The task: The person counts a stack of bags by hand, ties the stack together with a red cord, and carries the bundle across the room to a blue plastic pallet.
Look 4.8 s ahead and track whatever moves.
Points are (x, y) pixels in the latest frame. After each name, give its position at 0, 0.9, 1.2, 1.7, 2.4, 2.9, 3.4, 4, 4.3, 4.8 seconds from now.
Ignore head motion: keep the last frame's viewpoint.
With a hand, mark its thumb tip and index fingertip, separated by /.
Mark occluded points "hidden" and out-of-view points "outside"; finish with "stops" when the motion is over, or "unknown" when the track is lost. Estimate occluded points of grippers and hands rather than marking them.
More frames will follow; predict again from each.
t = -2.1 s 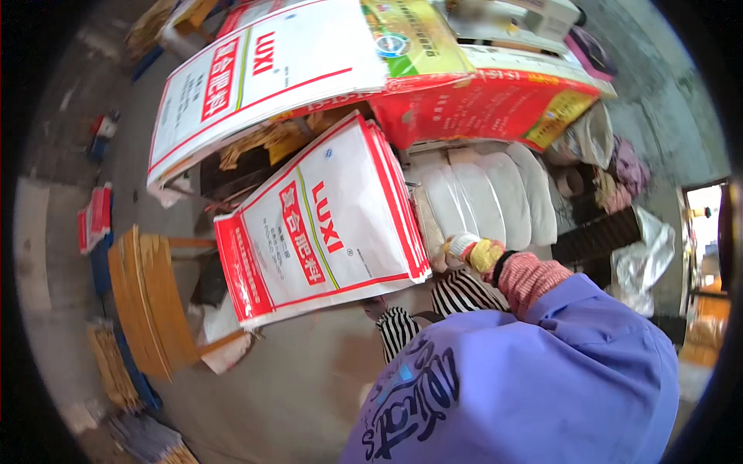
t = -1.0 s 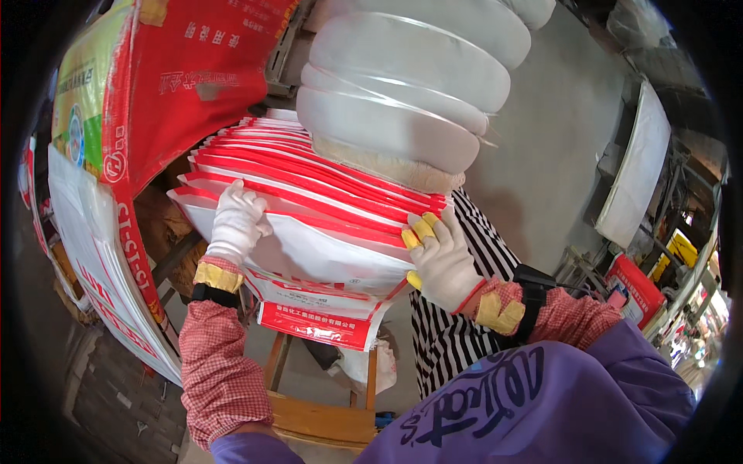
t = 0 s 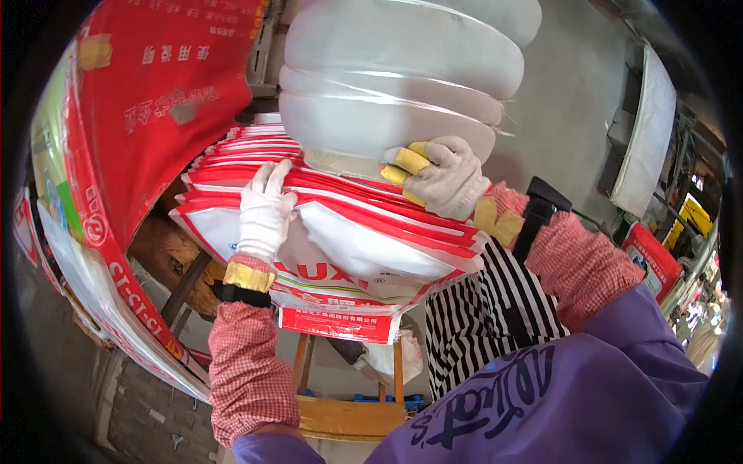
stack of red and white woven bags: (331, 226) (328, 205) (353, 186) (346, 205) (356, 189) (343, 182) (345, 190) (345, 208) (345, 204) (360, 206)
stool with piled white and beige cushions: (395, 87) (370, 27) stops
left hand: (291, 206)/(289, 194) (266, 209)/(260, 196) (281, 172)/(283, 166) (272, 143)/(275, 138) (292, 128)/(304, 116) (307, 191)/(306, 179) (305, 141)/(308, 136) (299, 138)/(307, 135) (317, 138)/(313, 130) (334, 132)/(313, 138)
right hand: (412, 182)/(397, 169) (484, 132)/(494, 114) (447, 147)/(444, 137) (392, 175)/(375, 160) (398, 172)/(385, 154) (369, 222)/(362, 187) (402, 145)/(398, 140) (382, 156)/(382, 144) (375, 154)/(376, 150) (418, 150)/(420, 149)

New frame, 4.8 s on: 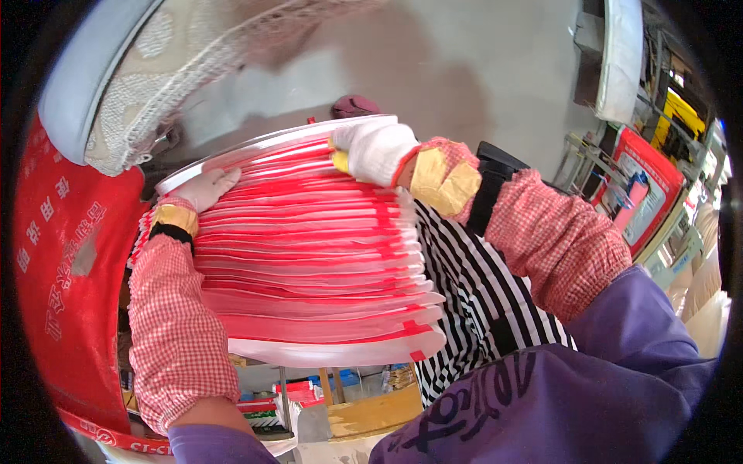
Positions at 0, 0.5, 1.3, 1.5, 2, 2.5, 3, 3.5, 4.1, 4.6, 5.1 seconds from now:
stack of red and white woven bags: (302, 244) (367, 290) (391, 262) (393, 256) (397, 251) (388, 248) (393, 248) (395, 246) (388, 248) stops
left hand: (237, 171)/(224, 179) (296, 237)/(287, 213) (408, 334)/(393, 294) (410, 354)/(413, 304) (402, 339)/(409, 320) (394, 342)/(403, 312) (415, 358)/(407, 370) (404, 363)/(419, 366) (375, 344)/(381, 319) (368, 316)/(366, 298) (375, 289)/(367, 265)
right hand: (340, 159)/(345, 149) (462, 287)/(459, 271) (426, 332)/(437, 299) (437, 307)/(447, 280) (447, 282)/(451, 259) (442, 278)/(443, 257) (440, 280)/(442, 260) (423, 315)/(416, 291) (423, 295)/(419, 268) (420, 307)/(408, 284) (410, 333)/(399, 319)

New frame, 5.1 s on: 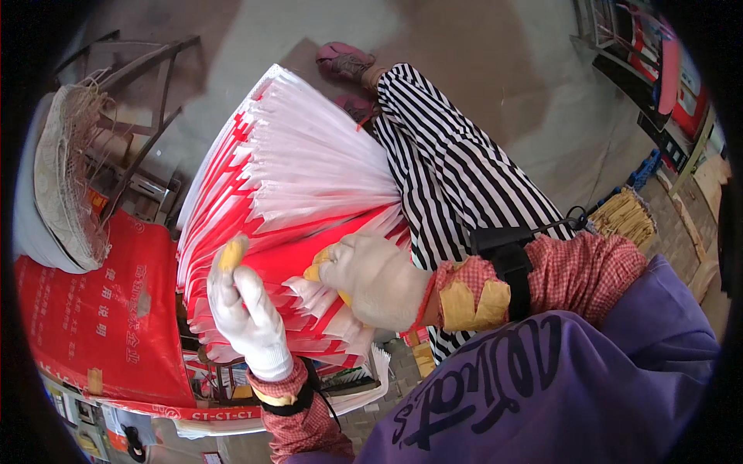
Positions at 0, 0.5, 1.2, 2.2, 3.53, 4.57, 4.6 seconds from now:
stack of red and white woven bags: (279, 215) (276, 212) (276, 203) (282, 197) (284, 192) stops
left hand: (240, 272)/(235, 252) (266, 284)/(263, 270) (253, 263)/(247, 241) (229, 249)/(230, 226) (244, 228)/(243, 201) (215, 199)/(214, 169) (209, 193)/(206, 161)
right hand: (351, 292)/(335, 279) (321, 239)/(302, 211) (319, 224)/(301, 192) (322, 260)/(308, 251) (315, 229)/(304, 219) (315, 224)/(301, 212) (316, 228)/(303, 219)

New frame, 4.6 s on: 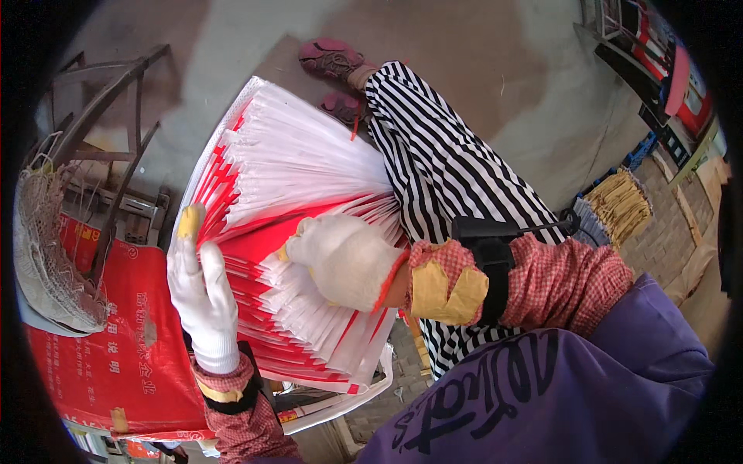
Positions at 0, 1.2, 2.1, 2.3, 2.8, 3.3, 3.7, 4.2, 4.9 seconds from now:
stack of red and white woven bags: (279, 230) (271, 237) (271, 231) (272, 230) (269, 232) (273, 233) (273, 234) (270, 238) (285, 250)
left hand: (200, 249)/(189, 214) (232, 273)/(208, 234) (231, 248)/(233, 226) (226, 223)/(218, 188) (228, 233)/(230, 210) (223, 205)/(221, 180) (213, 206)/(214, 185) (219, 212)/(219, 190) (216, 197)/(214, 174)
right hand: (314, 264)/(299, 253) (302, 255)/(287, 249) (294, 240)/(274, 212) (303, 256)/(278, 237) (295, 232)/(274, 219) (299, 223)/(280, 195) (294, 214)/(273, 195) (281, 215)/(268, 201) (279, 193)/(271, 165)

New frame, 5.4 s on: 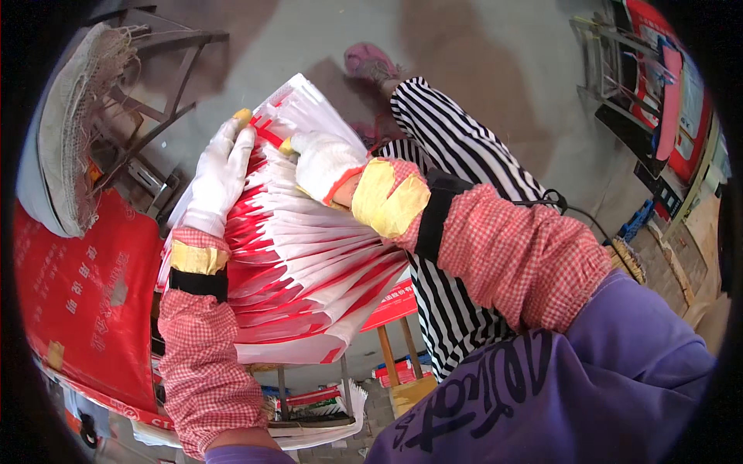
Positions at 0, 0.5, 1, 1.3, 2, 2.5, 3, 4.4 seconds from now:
stack of red and white woven bags: (293, 226) (278, 218) (277, 208) (280, 204) (283, 195) (280, 205) (287, 196) (292, 203)
left hand: (248, 129)/(243, 116) (255, 151)/(256, 133) (254, 165)/(257, 155) (241, 155)/(241, 136) (269, 142)/(252, 110) (264, 170)/(259, 142) (244, 113)/(248, 111) (287, 122)/(291, 109)
right hand: (302, 157)/(290, 150) (312, 175)/(300, 160) (307, 174)/(294, 159) (307, 185)/(294, 170) (316, 186)/(297, 171) (304, 165)/(288, 144) (303, 168)/(284, 156) (302, 165)/(295, 163)

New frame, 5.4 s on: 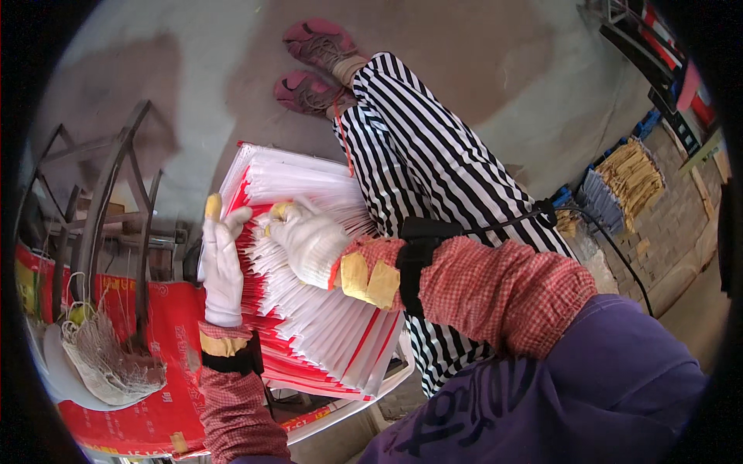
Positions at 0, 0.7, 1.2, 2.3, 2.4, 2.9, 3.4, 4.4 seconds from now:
stack of red and white woven bags: (302, 278) (296, 274) (294, 274) (295, 276) (295, 276) (280, 287) (273, 299) (281, 309)
left hand: (221, 227)/(236, 201) (242, 225)/(251, 212) (229, 213)/(227, 191) (234, 202)/(239, 190) (237, 206)/(245, 200) (271, 232)/(263, 215) (308, 261)/(285, 239) (320, 260)/(294, 232)
right hand: (284, 234)/(270, 217) (290, 223)/(284, 203) (294, 235)/(286, 223) (297, 227)/(283, 210) (291, 211)/(282, 192) (285, 200)/(280, 188) (301, 209)/(292, 201) (296, 189)/(290, 170)

